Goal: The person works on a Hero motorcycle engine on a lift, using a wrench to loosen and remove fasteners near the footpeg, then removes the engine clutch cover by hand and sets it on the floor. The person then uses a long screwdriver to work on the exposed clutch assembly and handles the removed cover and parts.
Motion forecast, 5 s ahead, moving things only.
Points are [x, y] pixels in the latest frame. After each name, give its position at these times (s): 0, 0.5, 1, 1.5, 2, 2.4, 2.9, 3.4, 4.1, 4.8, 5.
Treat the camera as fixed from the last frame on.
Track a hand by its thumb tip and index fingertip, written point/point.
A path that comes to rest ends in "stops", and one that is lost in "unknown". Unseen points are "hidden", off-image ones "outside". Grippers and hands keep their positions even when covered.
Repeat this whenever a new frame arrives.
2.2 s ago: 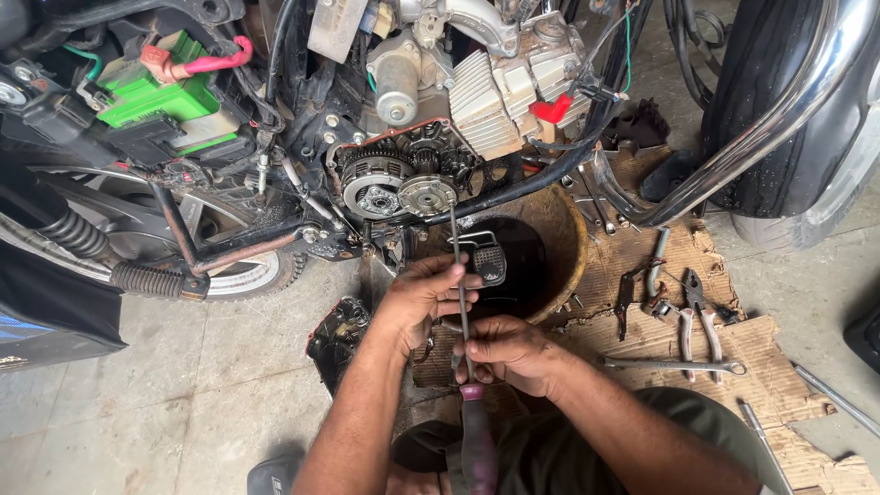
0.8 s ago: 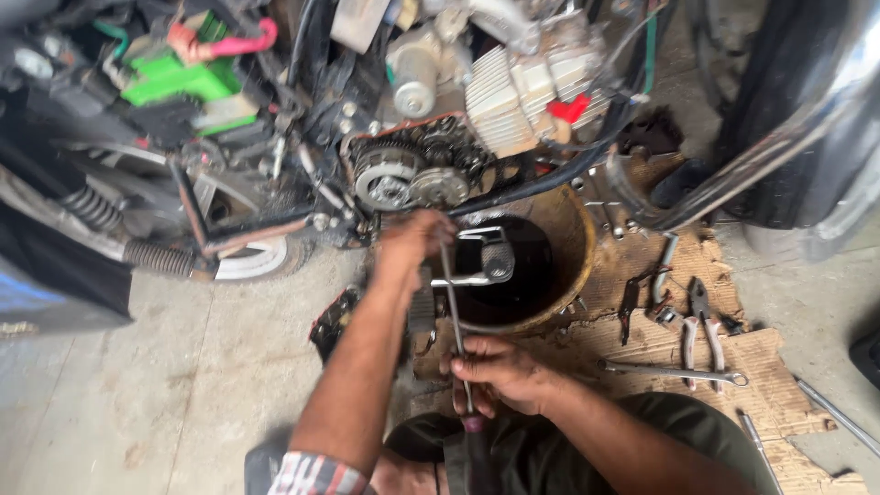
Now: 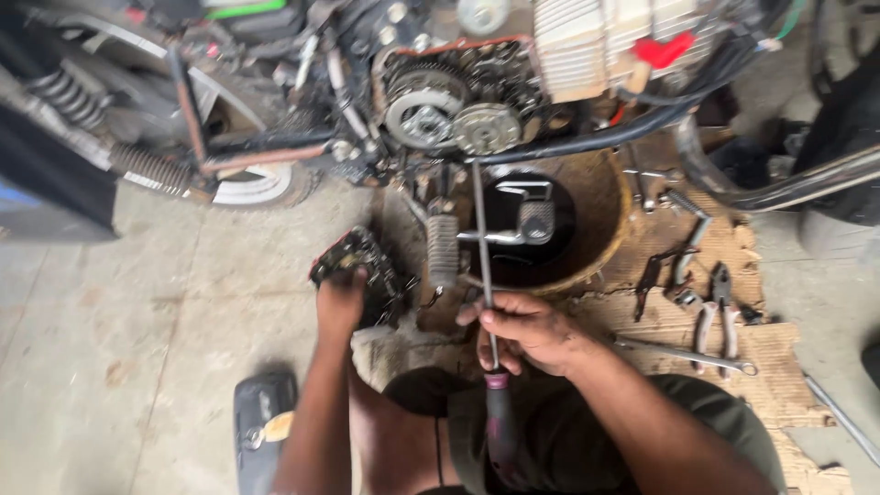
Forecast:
long screwdriver with purple handle: [492, 337] [505, 318] [507, 307] [494, 292] [473, 304] [482, 308] [503, 311] [503, 308] [500, 307] [498, 315] [487, 324]
left hand: [363, 273]/[359, 279] [516, 395]/[495, 340] [534, 415]/[480, 340] [524, 400]/[476, 354] [416, 385]/[392, 348] [397, 345]/[415, 312] [523, 201]/[510, 199] [512, 191]/[509, 186] [512, 180]/[509, 180] [499, 118]/[507, 125] [413, 135]/[430, 150]
right hand: [484, 313]/[469, 321] [504, 271]/[466, 279] [504, 267]/[466, 268] [489, 320]/[467, 339] [463, 325]/[468, 359] [495, 348]/[456, 323] [501, 325]/[486, 322] [517, 279]/[495, 280] [505, 277]/[489, 280] [496, 281]/[488, 294] [481, 310]/[476, 316]

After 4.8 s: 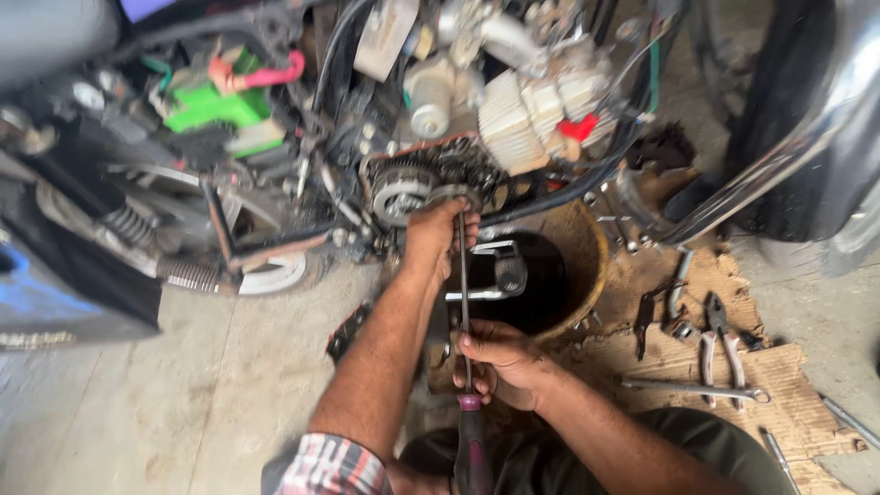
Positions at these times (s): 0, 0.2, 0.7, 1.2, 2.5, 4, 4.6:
long screwdriver with purple handle: [467, 364] [460, 374] [463, 376] [464, 364] [435, 351] [444, 364] [448, 364]
left hand: [456, 200]/[464, 204] [390, 220]/[407, 230] [371, 353]/[362, 367] [462, 427]/[452, 395] [450, 441]/[374, 407] [384, 344]/[384, 328] [445, 265]/[440, 270]
right hand: [461, 333]/[458, 346] [453, 361]/[451, 368] [454, 355]/[450, 367] [458, 330]/[439, 345] [430, 380]/[418, 400] [440, 348]/[436, 355] [445, 342]/[441, 347]

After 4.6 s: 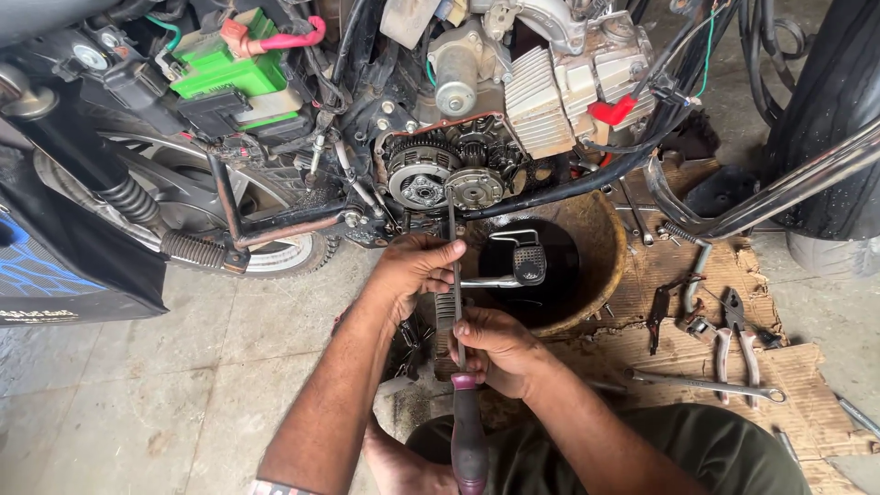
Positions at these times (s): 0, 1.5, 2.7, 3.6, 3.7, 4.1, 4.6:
long screwdriver with purple handle: [461, 346] [451, 373] [457, 360] [510, 293] [526, 298] [873, 475] outside
left hand: [460, 247]/[454, 252] [380, 256]/[385, 272] [407, 339]/[403, 322] [479, 205]/[453, 167] [480, 201]/[458, 169] [480, 214]/[464, 177] [474, 216]/[465, 179]
right hand: [459, 325]/[454, 330] [449, 351]/[439, 361] [461, 338]/[446, 335] [534, 326]/[509, 309] [573, 343]/[548, 324] [850, 481]/[840, 471] [802, 441]/[827, 460]

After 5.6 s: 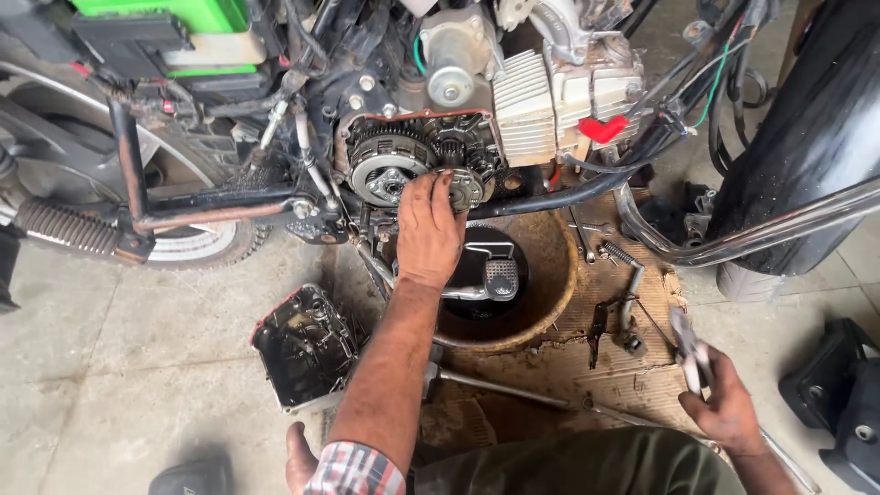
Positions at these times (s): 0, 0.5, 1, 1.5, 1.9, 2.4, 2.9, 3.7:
pliers with pale pink handles: [693, 357] [519, 261] [495, 274] [506, 271] [677, 360] [691, 435] [684, 426] [672, 412]
thin screwdriver with dark handle: [665, 334] [665, 334] [665, 334] [665, 334] [665, 334] [665, 334] [648, 328] [624, 319]
right hand: [684, 395]/[699, 348] [504, 304]/[521, 245] [489, 304]/[520, 250] [500, 308]/[522, 244] [708, 414]/[687, 350] [701, 466]/[710, 436] [592, 283]/[589, 277] [637, 330]/[629, 336]

